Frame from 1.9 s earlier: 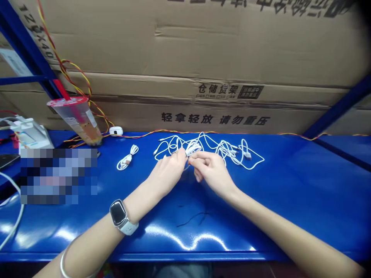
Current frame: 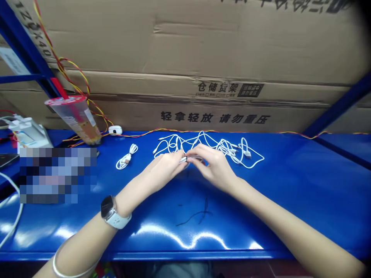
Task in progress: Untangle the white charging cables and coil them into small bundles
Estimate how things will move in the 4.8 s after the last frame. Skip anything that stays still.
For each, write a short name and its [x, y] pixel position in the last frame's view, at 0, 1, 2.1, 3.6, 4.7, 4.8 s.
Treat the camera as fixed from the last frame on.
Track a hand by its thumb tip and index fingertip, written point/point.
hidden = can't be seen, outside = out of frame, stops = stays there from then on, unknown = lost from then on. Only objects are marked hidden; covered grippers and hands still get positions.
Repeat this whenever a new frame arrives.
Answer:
white charging cable: [188, 159] [187, 159] [190, 161] [146, 140] [136, 154] [136, 154]
white charging cable: [225, 148] [225, 148] [225, 148] [191, 154] [183, 161] [183, 160]
black twist tie: [187, 158] [188, 158] hidden [147, 138] hidden hidden
left hand: [186, 163]/[183, 162] [186, 162]/[184, 163] [184, 162]/[179, 163] [152, 138]/[150, 140] [166, 172]/[167, 171] [170, 173]/[168, 173]
right hand: [191, 158]/[185, 159] [190, 157]/[186, 158] [189, 160]/[186, 163] [197, 151]/[192, 147] [196, 148]/[193, 151] [197, 146]/[195, 151]

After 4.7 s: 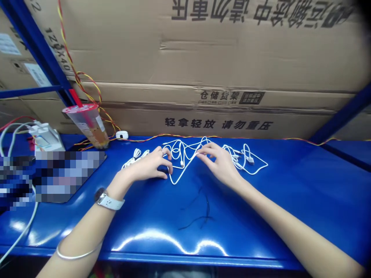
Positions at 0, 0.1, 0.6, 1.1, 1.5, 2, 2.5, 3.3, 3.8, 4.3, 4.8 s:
white charging cable: [185, 166] [186, 165] [179, 150] [179, 164] [186, 160] [171, 151] [161, 145] [155, 143] [145, 140] [188, 163] [166, 150]
left hand: [169, 176]/[170, 175] [173, 177]/[171, 177] [171, 136]/[174, 145] [162, 135]/[163, 135] [195, 163]/[191, 169] [168, 138]/[169, 152] [154, 130]/[156, 142] [150, 127]/[153, 135] [149, 127]/[146, 131] [195, 173]/[189, 173] [170, 136]/[175, 143]
right hand: [198, 153]/[196, 157] [200, 152]/[198, 156] [189, 167]/[185, 175] [197, 169]/[198, 171] [195, 156]/[196, 166] [201, 162]/[197, 163] [216, 158]/[207, 155] [201, 174]/[190, 169] [199, 156]/[198, 164] [204, 146]/[204, 160] [197, 157]/[196, 166]

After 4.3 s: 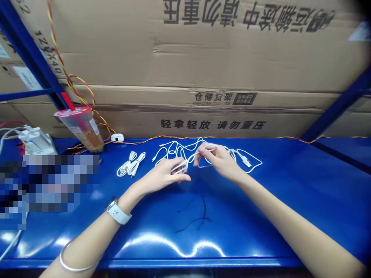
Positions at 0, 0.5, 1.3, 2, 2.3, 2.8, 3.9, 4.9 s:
white charging cable: [183, 164] [162, 152] [154, 149] [151, 147] [138, 141] [177, 159] [153, 149] [177, 163]
left hand: [191, 174]/[186, 175] [165, 138]/[170, 145] [161, 138]/[157, 136] [166, 140]/[155, 134] [154, 134]/[144, 132] [187, 156]/[188, 161] [148, 128]/[159, 142] [194, 165]/[189, 161]
right hand: [199, 147]/[200, 161] [193, 158]/[192, 167] [189, 163]/[184, 163] [189, 169]/[186, 165] [200, 153]/[201, 155] [192, 157]/[194, 156] [190, 158]/[193, 163] [190, 157]/[192, 163]

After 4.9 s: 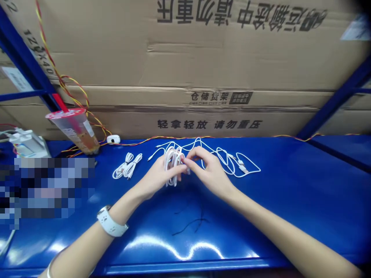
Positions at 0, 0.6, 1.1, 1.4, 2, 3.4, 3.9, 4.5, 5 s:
white charging cable: [173, 164] [176, 171] [180, 174] [181, 179] [183, 177] [190, 163] [168, 150] [176, 156] [184, 158]
black twist tie: [187, 208] [187, 208] [187, 208] [187, 208] [187, 208] [187, 208] [187, 204] [186, 165] [184, 166]
left hand: [189, 165]/[185, 161] [190, 167]/[194, 163] [193, 176]/[195, 177] [195, 184]/[193, 186] [194, 188]/[186, 188] [186, 171]/[182, 171] [175, 154]/[168, 162] [184, 160]/[174, 167] [187, 163]/[186, 175]
right hand: [185, 158]/[188, 164] [183, 163]/[183, 154] [188, 164]/[188, 166] [189, 170]/[185, 165] [192, 182]/[188, 182] [188, 156]/[190, 162] [194, 195]/[193, 193] [187, 159]/[190, 161] [185, 169]/[194, 165]

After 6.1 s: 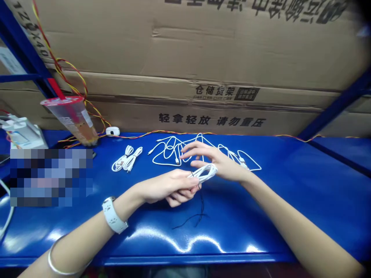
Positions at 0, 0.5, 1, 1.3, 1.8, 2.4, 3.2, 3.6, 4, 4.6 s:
white charging cable: [202, 174] [187, 149] [186, 153] [187, 156] [187, 156] [183, 159] [190, 165] [186, 166] [192, 164] [188, 161]
black twist tie: [195, 178] [187, 158] [184, 159] [183, 158] [183, 158] [182, 160] [186, 165] [187, 167] [185, 164] [183, 161]
left hand: [202, 179]/[194, 189] [189, 157]/[182, 167] [185, 157]/[183, 160] [184, 162]/[184, 159] [183, 161]/[182, 161] [188, 163]/[181, 164] [186, 170]/[184, 168] [183, 170]/[184, 165] [183, 167]/[181, 164] [181, 163]/[182, 158]
right hand: [193, 163]/[184, 157] [196, 158]/[188, 164] [189, 163]/[187, 168] [188, 165]/[190, 168] [193, 162]/[194, 169] [190, 165]/[186, 167] [185, 161]/[187, 162] [186, 162]/[189, 154] [186, 158]/[185, 164] [186, 163]/[180, 160]

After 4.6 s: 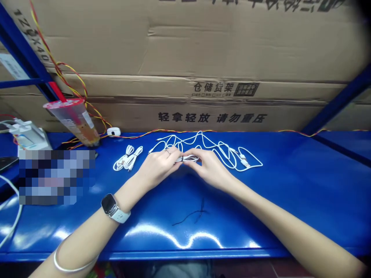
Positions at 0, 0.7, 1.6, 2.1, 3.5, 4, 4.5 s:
white charging cable: [187, 158] [189, 159] [118, 148] hidden [121, 155] stops
white charging cable: [176, 141] [176, 141] [181, 148] [177, 148] [184, 143] [175, 145] [173, 141]
left hand: [180, 161]/[181, 156] [182, 158]/[180, 157] [121, 149]/[118, 153] [145, 143]/[147, 145] [181, 133]/[177, 141] [170, 128]/[173, 137] [172, 125]/[173, 132]
right hand: [186, 161]/[180, 158] [186, 154]/[190, 166] [207, 134]/[203, 139] [204, 147]/[200, 145] [199, 137]/[197, 141] [180, 147]/[180, 141] [197, 139]/[197, 147]

